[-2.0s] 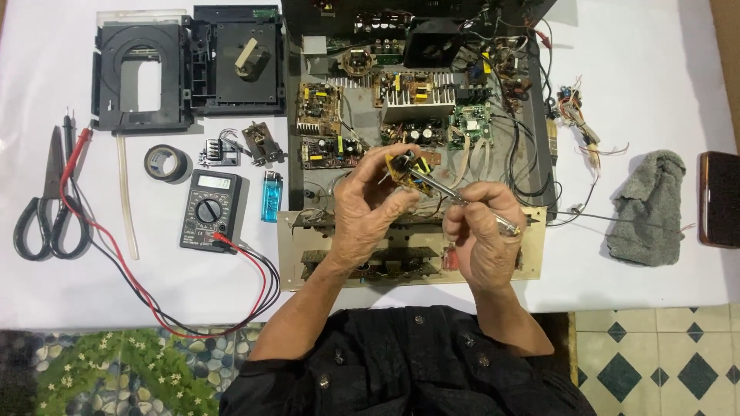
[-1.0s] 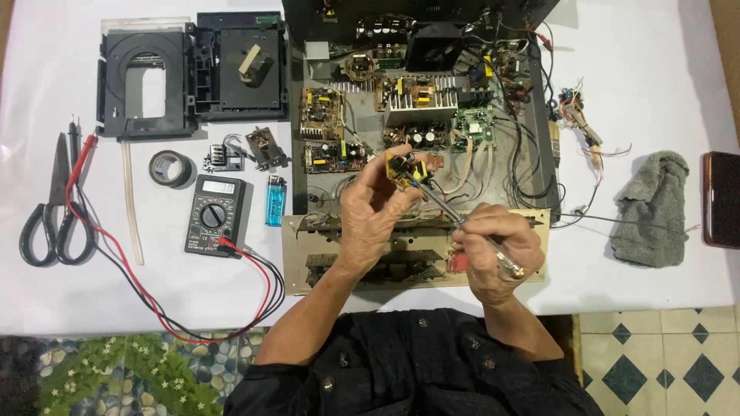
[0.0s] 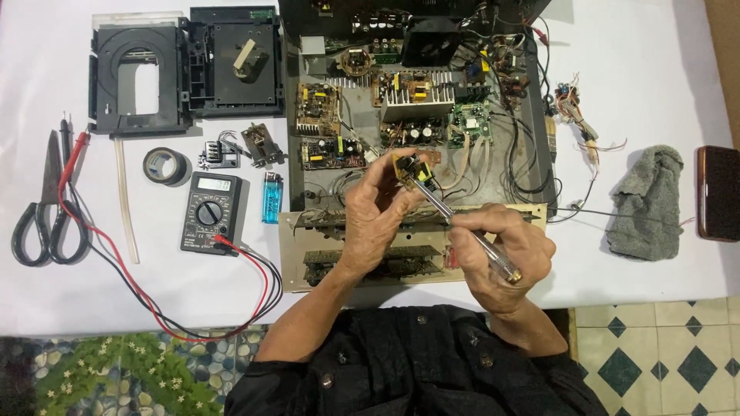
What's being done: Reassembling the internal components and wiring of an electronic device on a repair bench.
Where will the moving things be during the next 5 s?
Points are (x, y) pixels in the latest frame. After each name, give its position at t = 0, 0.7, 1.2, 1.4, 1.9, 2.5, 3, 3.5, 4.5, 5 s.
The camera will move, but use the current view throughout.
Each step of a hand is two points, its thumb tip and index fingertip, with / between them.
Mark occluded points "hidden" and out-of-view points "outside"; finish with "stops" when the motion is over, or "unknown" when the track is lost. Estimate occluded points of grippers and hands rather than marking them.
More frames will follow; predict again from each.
small yellow-brown circuit board: (414, 173) (409, 153) (408, 151) (409, 152) (413, 153) (416, 156) (415, 154) (419, 157) (419, 161) (419, 164)
clear-handled screwdriver: (464, 228) (465, 174) (473, 190) (471, 185) (469, 181) (482, 185) (477, 193) (496, 220) (484, 218) (481, 221)
left hand: (428, 193)/(412, 150) (417, 168)/(404, 129) (410, 169)/(395, 134) (414, 169)/(398, 134) (419, 166)/(403, 134) (430, 174)/(416, 130) (427, 173)/(410, 132) (427, 182)/(416, 136) (427, 185)/(413, 140) (425, 184)/(410, 140)
right hand: (452, 225)/(457, 221) (454, 182)/(455, 164) (476, 194)/(482, 185) (475, 189)/(482, 180) (472, 188)/(479, 179) (488, 190)/(493, 184) (472, 194)/(481, 187) (493, 226)/(499, 216) (483, 223)/(491, 216) (474, 223)/(480, 216)

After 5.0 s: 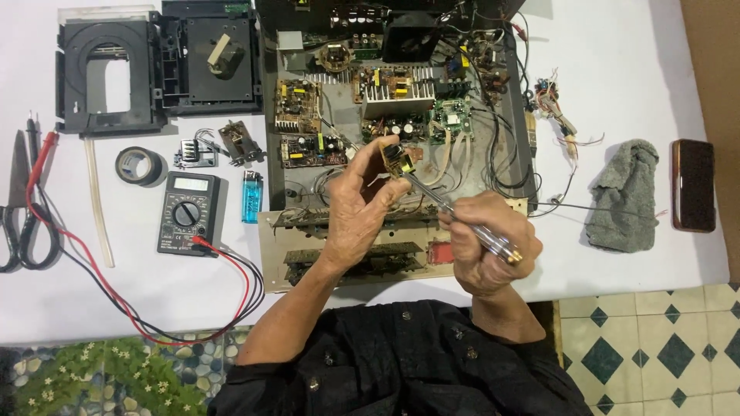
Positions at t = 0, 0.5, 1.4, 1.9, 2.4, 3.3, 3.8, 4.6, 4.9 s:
small yellow-brown circuit board: (398, 161) (397, 156) (392, 132) (386, 137) (388, 145) (384, 144) stops
clear-handled screwdriver: (460, 217) (462, 215) (450, 165) (442, 171) (450, 165) (444, 169) (447, 174) (442, 178) (440, 181)
left hand: (404, 181)/(389, 137) (406, 181)/(389, 137) (398, 154)/(383, 115) (380, 151)/(370, 107) (382, 157)/(379, 115) (382, 154)/(382, 119) (372, 153)/(381, 126) (369, 155)/(382, 138) (375, 153)/(389, 131)
right hand: (453, 220)/(460, 213) (462, 221)/(465, 216) (448, 168)/(455, 161) (438, 169)/(445, 165) (447, 164)/(450, 161) (440, 168)/(442, 162) (442, 175)/(443, 170) (444, 175)/(446, 170) (436, 177)/(437, 172)

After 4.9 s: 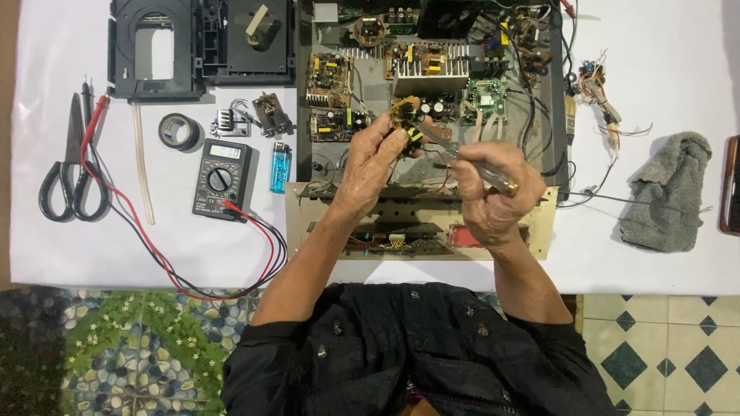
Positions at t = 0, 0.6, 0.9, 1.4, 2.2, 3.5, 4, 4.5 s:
small yellow-brown circuit board: (408, 124) (405, 120) (406, 120) (406, 121) (410, 121) (389, 107) (403, 116) (398, 116)
left hand: (402, 127)/(417, 106) (406, 136)/(411, 96) (406, 137)/(415, 100) (411, 138)/(412, 102) (412, 139)/(421, 100) (391, 126)/(398, 89) (407, 134)/(414, 108) (390, 118)/(407, 99)
right hand: (461, 155)/(463, 150) (460, 151)/(465, 149) (455, 154)/(459, 154) (452, 161)/(454, 156) (447, 156)/(447, 152) (507, 173)/(481, 163) (450, 166)/(464, 149) (443, 172)/(450, 161)

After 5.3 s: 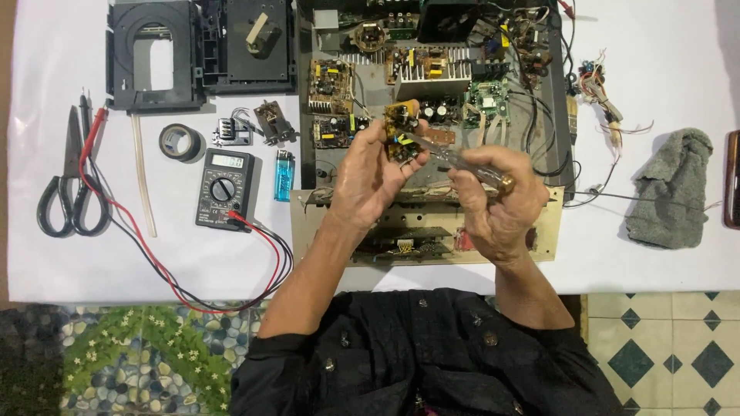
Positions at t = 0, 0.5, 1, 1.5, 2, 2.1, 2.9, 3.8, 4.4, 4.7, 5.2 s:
clear-handled screwdriver: (458, 161) (459, 153) (451, 155) (455, 154) (451, 152) (448, 151) (369, 317) (411, 216) (440, 149) (436, 145) (443, 142)
left hand: (377, 121)/(401, 117) (376, 127)/(395, 117) (371, 120)/(404, 104) (390, 137)/(407, 110) (392, 141)/(404, 112) (392, 139)/(405, 112) (390, 134)/(407, 102) (399, 127)/(419, 102) (379, 127)/(407, 102) stops
right hand: (464, 171)/(472, 154) (479, 171)/(475, 150) (462, 171)/(465, 155) (462, 171)/(464, 153) (458, 171)/(459, 153) (452, 169)/(453, 150) (200, 228)/(218, 221) (24, 78)/(197, 96) (447, 163)/(444, 142) (445, 161)/(444, 142) (459, 148)/(456, 132)

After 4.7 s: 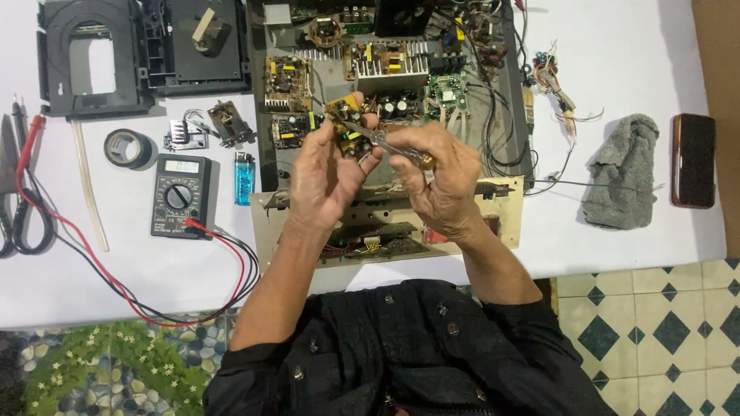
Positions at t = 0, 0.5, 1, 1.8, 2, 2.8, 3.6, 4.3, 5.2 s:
small yellow-brown circuit board: (348, 126) (353, 126) (354, 125) (332, 67) (331, 63) stops
clear-handled screwdriver: (385, 141) (391, 137) (407, 123) (430, 56) (427, 51) (403, 43) (400, 44) (393, 38) (373, 42)
left hand: (326, 121)/(354, 98) (330, 123)/(357, 99) (339, 125)/(360, 100) (318, 58)/(334, 54) (322, 59)/(325, 61) (328, 57)/(331, 52) (330, 66)/(334, 58) (335, 68)/(334, 60) (337, 68)/(337, 63)
right hand: (394, 156)/(393, 137) (407, 143)/(404, 127) (423, 126)/(419, 113) (464, 46)/(456, 39) (451, 41)/(445, 35) (419, 26)/(411, 26) (425, 32)/(416, 27) (411, 20)/(406, 22) (381, 25)/(383, 26)

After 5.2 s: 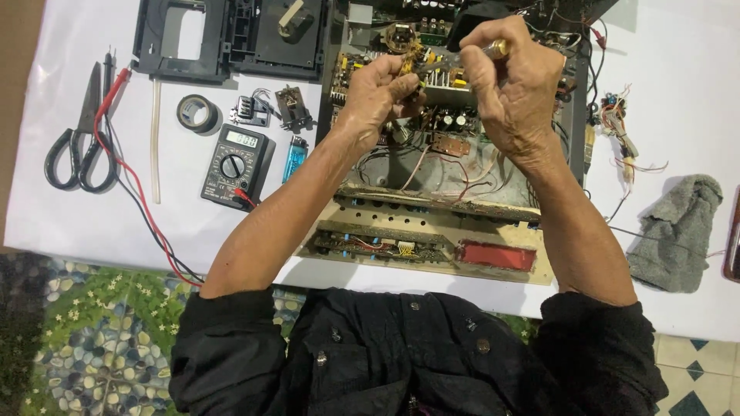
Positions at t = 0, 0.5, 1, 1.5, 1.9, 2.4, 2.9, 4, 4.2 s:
clear-handled screwdriver: (461, 58) (456, 61) (463, 58) (461, 56) (498, 49) (464, 58) (461, 62) stops
left hand: (412, 76)/(413, 71) (414, 76)/(412, 64) (407, 76)/(405, 74) (412, 79)/(405, 74) (410, 68)/(402, 41) (397, 73)/(402, 51) (390, 72)/(404, 69) (386, 96)/(407, 70) (386, 102)/(402, 68)
right hand: (476, 43)/(474, 44) (470, 52)/(471, 46) (480, 49)/(477, 46) (475, 48)/(474, 45) (517, 34)/(512, 38) (474, 36)/(474, 43) (469, 45)/(469, 48) stops

